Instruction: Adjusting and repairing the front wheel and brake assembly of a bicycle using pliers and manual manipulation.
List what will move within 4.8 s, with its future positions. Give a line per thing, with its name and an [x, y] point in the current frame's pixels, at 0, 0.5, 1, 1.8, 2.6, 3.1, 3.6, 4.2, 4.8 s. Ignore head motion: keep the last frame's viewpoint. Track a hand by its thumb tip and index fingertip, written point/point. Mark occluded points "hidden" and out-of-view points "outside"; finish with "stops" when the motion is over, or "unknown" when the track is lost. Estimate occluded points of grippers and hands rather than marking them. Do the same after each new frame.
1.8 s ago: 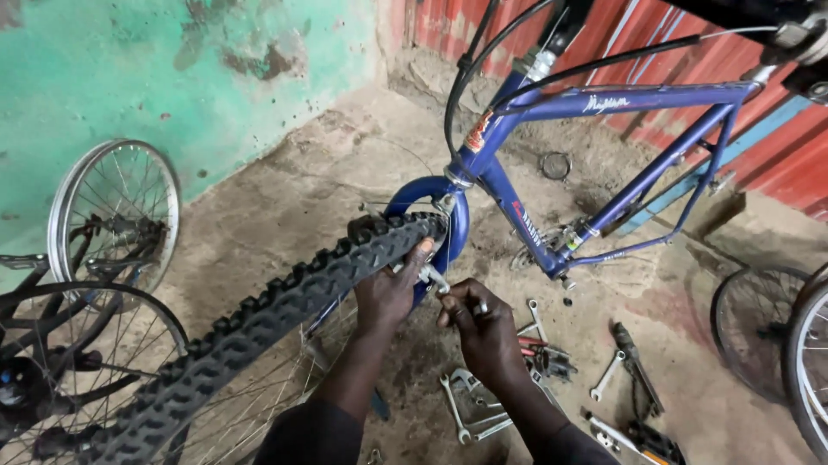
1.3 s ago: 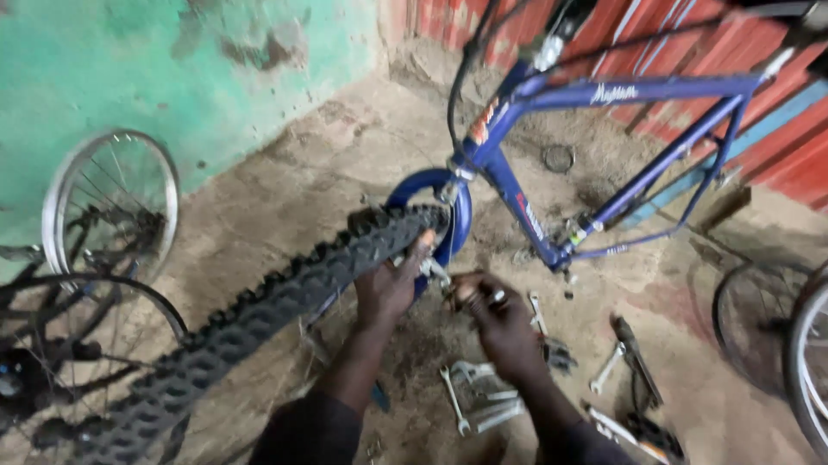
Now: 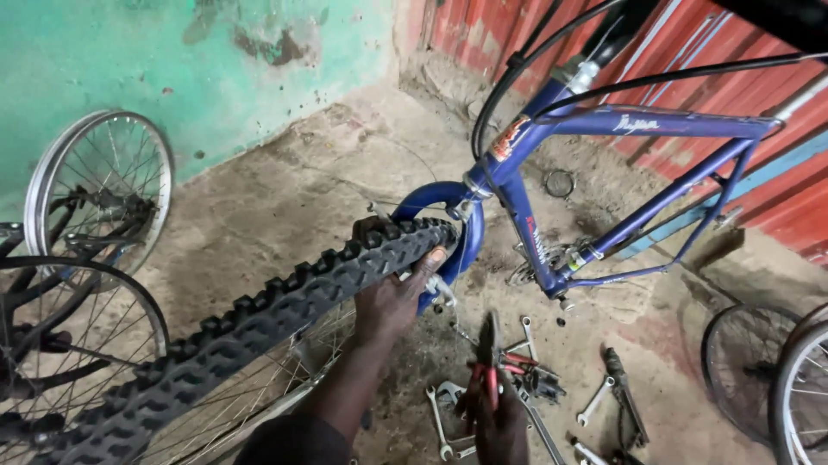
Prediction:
red-handled pliers: [488, 364] [481, 350] [474, 350] [453, 352] [443, 349] hidden hidden [441, 343] [476, 361]
blue bicycle with knobby front tire: [480, 181] [475, 176] [476, 178] [481, 176] [483, 170] [479, 155] [478, 174] [473, 177] [477, 180]
left hand: [439, 251]/[426, 249] [434, 249]/[414, 269] [431, 256]/[402, 300] [445, 248]/[421, 248] [451, 242]/[428, 225] [443, 219]/[413, 201] [437, 244]/[415, 224] [437, 246]/[419, 236] [438, 253]/[416, 309]
right hand: [476, 392]/[474, 373] [481, 379]/[472, 369] [474, 383]/[478, 365] [439, 371]/[431, 376] [437, 397]/[422, 402] unknown

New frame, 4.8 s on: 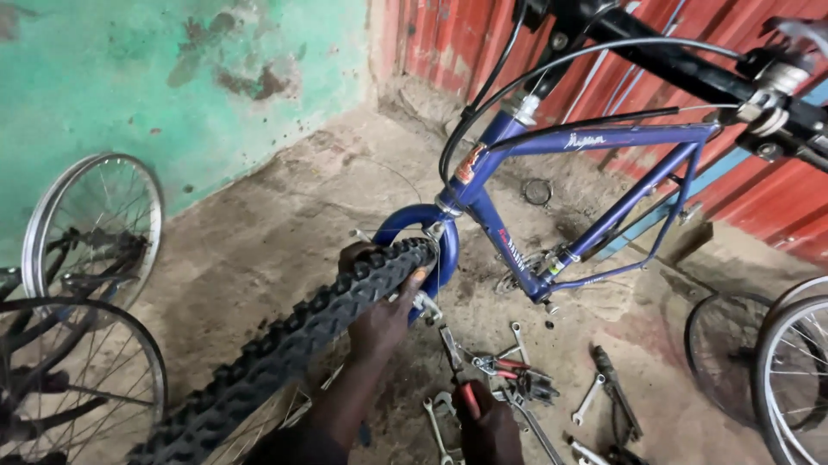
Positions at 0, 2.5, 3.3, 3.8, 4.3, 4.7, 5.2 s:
right hand: [458, 398]/[459, 391] [449, 420]/[440, 394] [447, 414]/[440, 401] [450, 413]/[441, 400] stops

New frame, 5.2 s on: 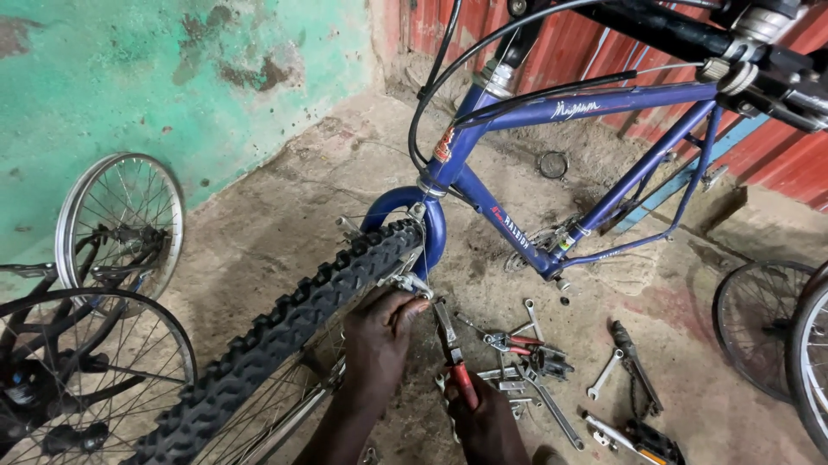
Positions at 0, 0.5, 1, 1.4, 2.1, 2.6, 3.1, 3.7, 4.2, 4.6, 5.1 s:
small silver wrench: [406, 305] [407, 301] [426, 342] [424, 337] [395, 310] [427, 345] [424, 332] [403, 304] [415, 311] stops
left hand: [414, 310]/[416, 299] [407, 312]/[410, 309] [424, 304]/[425, 305] [417, 307]/[421, 314] [404, 306]/[408, 305] [424, 306]/[422, 315] [425, 303]/[429, 301] [413, 302]/[412, 305] [423, 309]/[422, 311] [420, 306]/[421, 306] [421, 308]/[420, 304]

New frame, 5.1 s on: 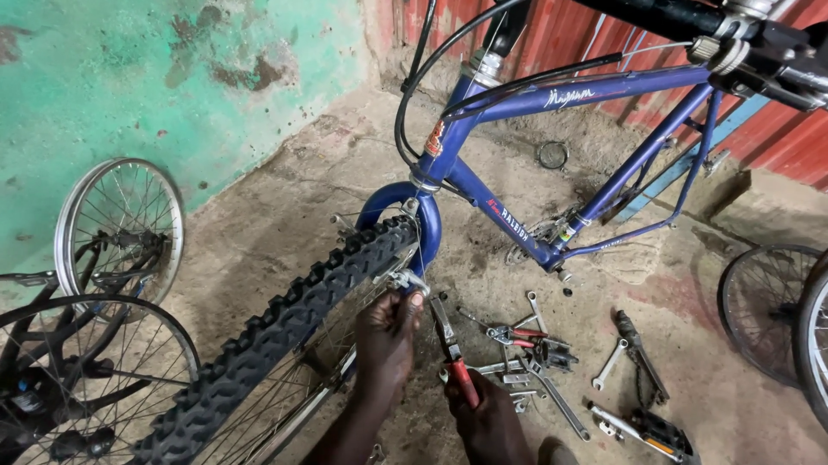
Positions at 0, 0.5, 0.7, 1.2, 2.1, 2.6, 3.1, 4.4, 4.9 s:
red-handled pliers: [453, 351] [455, 351] [455, 351] [454, 351] [457, 350] [468, 350] [450, 417] outside outside
small silver wrench: [409, 305] [402, 301] [409, 314] [419, 321] [398, 304] [400, 314] [425, 353] hidden hidden
left hand: [418, 304]/[417, 300] [405, 300]/[408, 302] [410, 309]/[416, 308] [420, 306]/[419, 302] [413, 306]/[408, 321] [412, 315]/[418, 313] [434, 359]/[432, 359] [297, 301]/[282, 320] [330, 319]/[313, 321]
right hand: [451, 395]/[444, 380] [451, 393]/[443, 378] [451, 393]/[448, 374] [452, 389]/[445, 383] [455, 390]/[448, 374] [471, 391]/[468, 369] [451, 401]/[452, 369] [437, 303]/[450, 302] [425, 320]/[408, 330]

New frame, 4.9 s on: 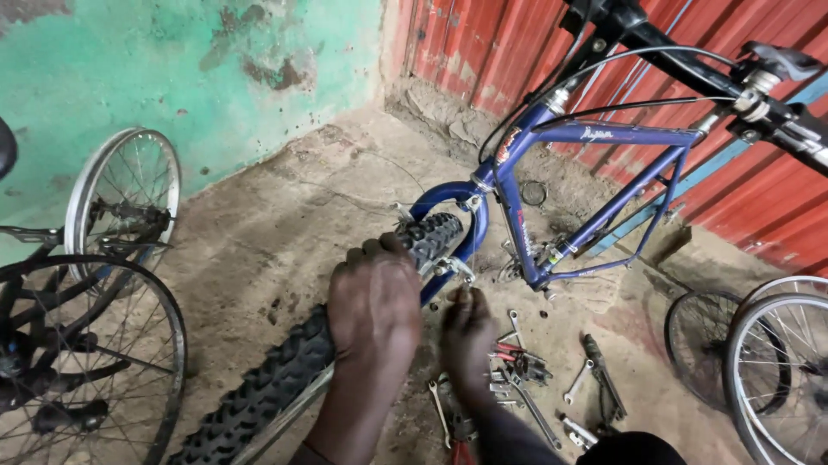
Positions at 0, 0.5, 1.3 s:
left hand: [398, 280]/[383, 280] [356, 287]/[354, 291] [401, 270]/[382, 269]
right hand: [468, 293]/[450, 302] [475, 295]/[471, 293] [474, 293]/[475, 288]

